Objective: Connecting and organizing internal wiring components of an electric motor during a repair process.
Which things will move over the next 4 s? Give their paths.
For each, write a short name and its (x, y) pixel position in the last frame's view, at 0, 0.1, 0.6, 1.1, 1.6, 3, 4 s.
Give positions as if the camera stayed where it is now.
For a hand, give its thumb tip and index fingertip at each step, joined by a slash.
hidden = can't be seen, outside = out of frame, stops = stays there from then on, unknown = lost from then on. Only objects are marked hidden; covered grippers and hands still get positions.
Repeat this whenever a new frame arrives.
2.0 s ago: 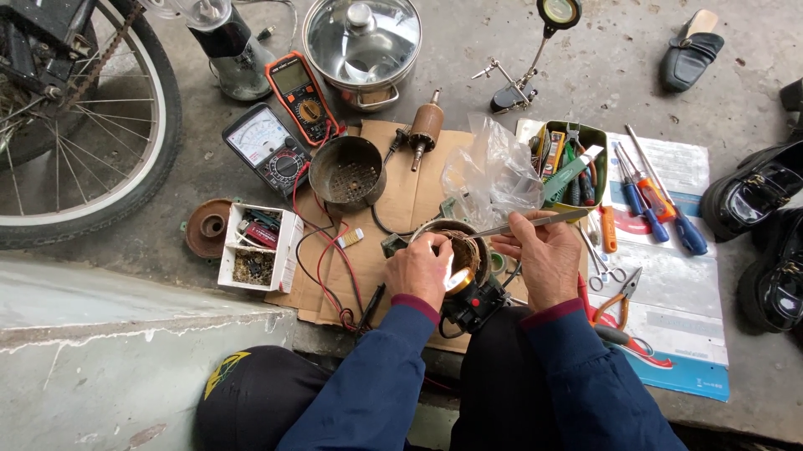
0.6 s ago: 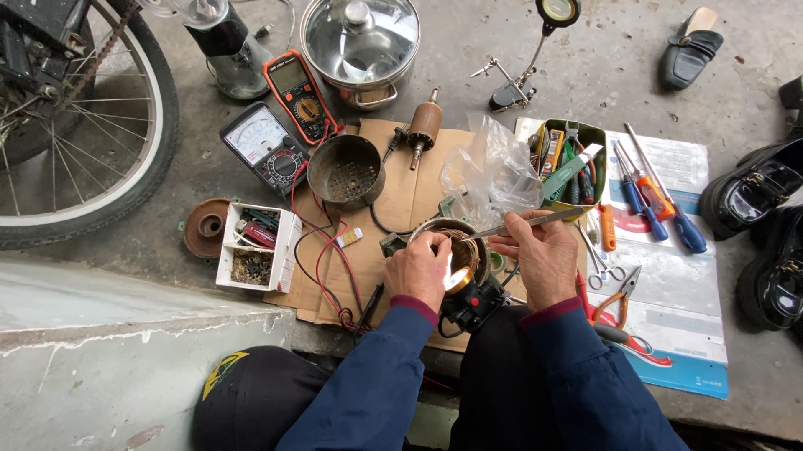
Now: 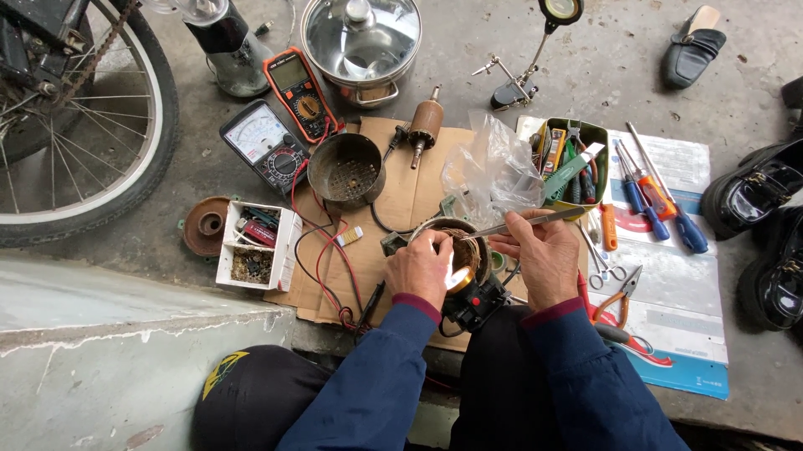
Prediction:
metal tweezers: (527, 222) (526, 222) (521, 219) (530, 227) (500, 214) (480, 213) (483, 211)
thin white binding string: (458, 237) (458, 236) (463, 230) (477, 226) (462, 226) stops
right hand: (515, 214)/(518, 216) (514, 214)/(518, 216) (502, 216)/(507, 215) (510, 236)/(515, 218) (487, 229)/(482, 213) (473, 229)/(468, 218) (473, 225)/(471, 215)

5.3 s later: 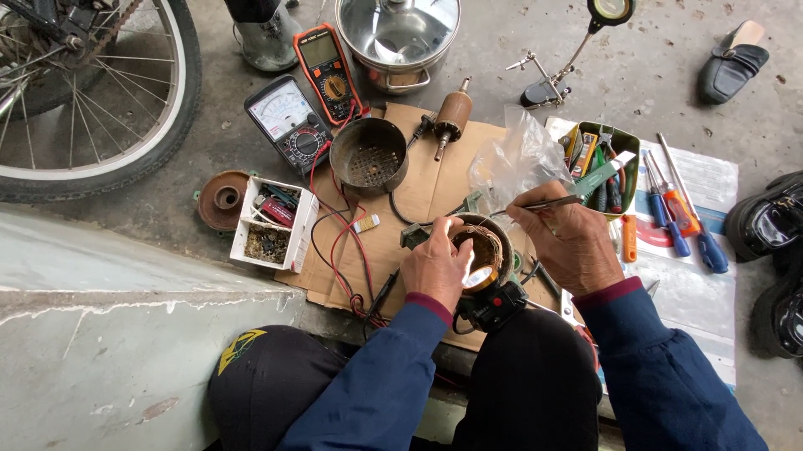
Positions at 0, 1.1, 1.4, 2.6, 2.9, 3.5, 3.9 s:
metal tweezers: (536, 205) (521, 216) (524, 217) (495, 211) (492, 214) stops
right hand: (510, 211)/(515, 203) (493, 219)/(500, 217) (498, 219)/(504, 218) (497, 223)/(486, 212) (491, 229)/(486, 223) (489, 232)/(488, 227) (486, 234)/(485, 223)

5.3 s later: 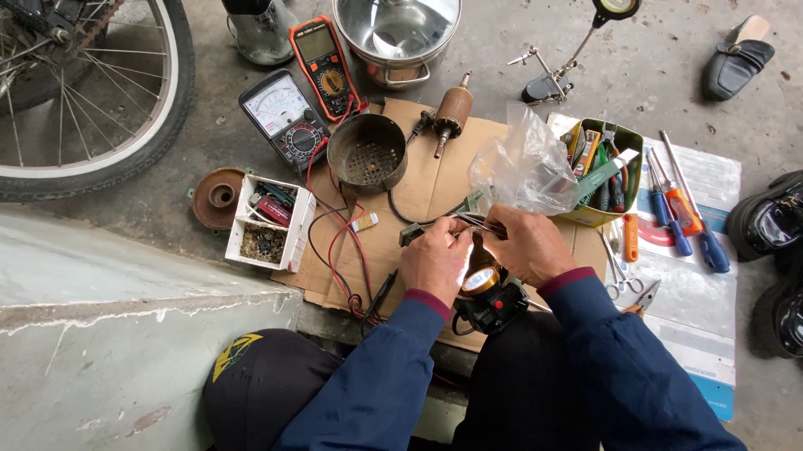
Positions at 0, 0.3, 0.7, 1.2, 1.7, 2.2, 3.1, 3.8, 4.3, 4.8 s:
metal tweezers: (479, 223) (475, 224) (474, 224) (478, 222) (479, 221) (481, 217) (476, 223) (489, 213) (493, 212) (485, 222)

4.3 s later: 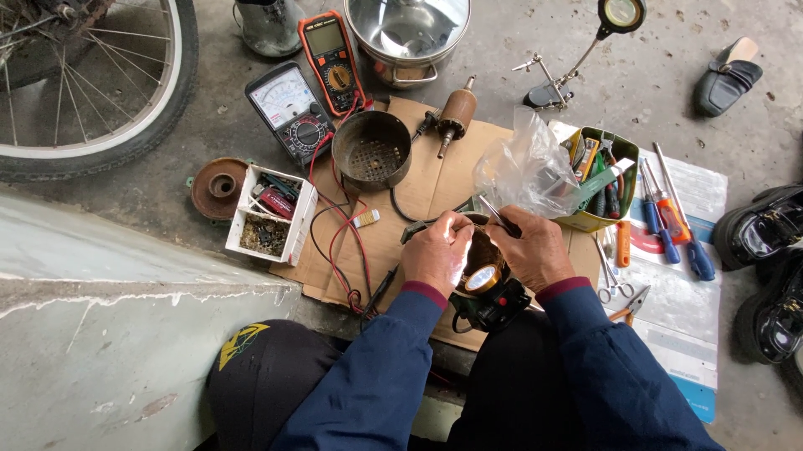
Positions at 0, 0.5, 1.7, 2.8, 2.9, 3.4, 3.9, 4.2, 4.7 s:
metal tweezers: (497, 214) (489, 224) (497, 217) (521, 210) (510, 206) (493, 208) (493, 214) (488, 216) (499, 205)
right hand: (490, 232)/(488, 228) (482, 238)/(481, 231) (487, 232)/(486, 226) (511, 220)/(505, 216) (503, 220)/(501, 218) (489, 227)/(492, 228) (486, 234)/(488, 236) (480, 235)/(486, 236) (488, 228)/(490, 229)

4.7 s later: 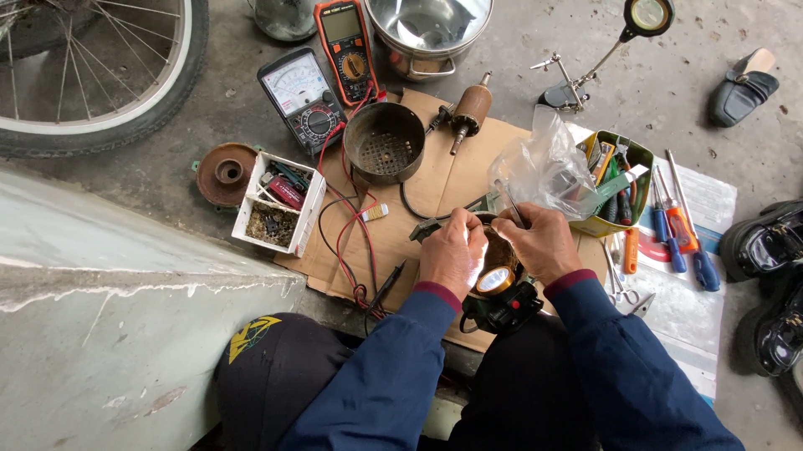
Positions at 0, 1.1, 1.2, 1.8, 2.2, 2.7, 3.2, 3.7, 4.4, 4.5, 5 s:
metal tweezers: (512, 207) (512, 207) (512, 209) (508, 217) (504, 218) (504, 219) (504, 210) (500, 204) stops
thin white binding string: (486, 224) (484, 224) (483, 224) (483, 227) (482, 226) (484, 225) (482, 216) (476, 213) stops
left hand: (478, 229)/(473, 231) (470, 227)/(465, 228) (470, 227)/(466, 229) (468, 225)/(463, 227) (469, 221)/(464, 222) (472, 222)/(468, 221) (472, 220)/(468, 220) (464, 216)/(460, 217) stops

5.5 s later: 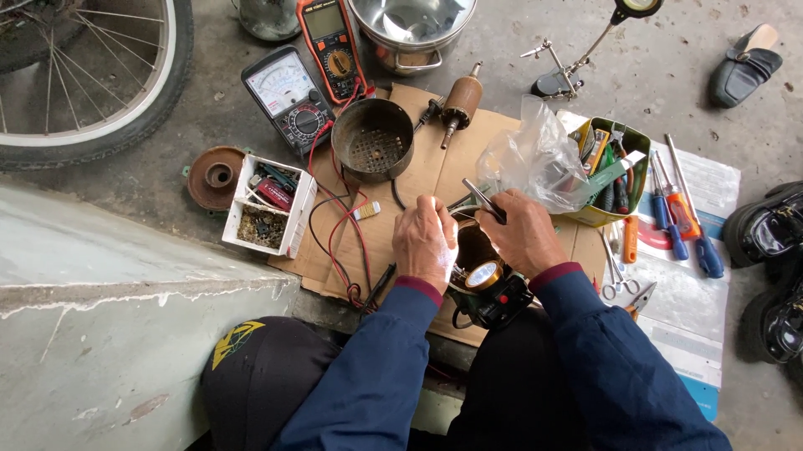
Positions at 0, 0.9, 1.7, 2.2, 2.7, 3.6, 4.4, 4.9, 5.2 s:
metal tweezers: (483, 200) (542, 180) (582, 294) (580, 286) stops
large scissors with red and black handles: hidden hidden (568, 321) (562, 320) (565, 329) (538, 266) (534, 262) (564, 315) (587, 330)
thin white binding string: (460, 210) (451, 218) (474, 219) (474, 223) (477, 227) (467, 226) (453, 220) hidden hidden
left hand: (442, 208)/(441, 213) (415, 196)/(412, 194) (450, 226)/(478, 202) (460, 218)/(461, 221) (467, 222)/(464, 227) (468, 222)/(466, 222) (463, 202)/(457, 203) (393, 218)/(383, 199) (478, 266)/(476, 243)
right hand: (479, 216)/(486, 216) (526, 193)/(523, 189) (597, 312)/(617, 294) (562, 347)/(572, 341) (571, 366)/(567, 366) (556, 307)/(573, 269) (550, 301)/(566, 268) (564, 344)/(582, 337) (598, 335)/(601, 323)

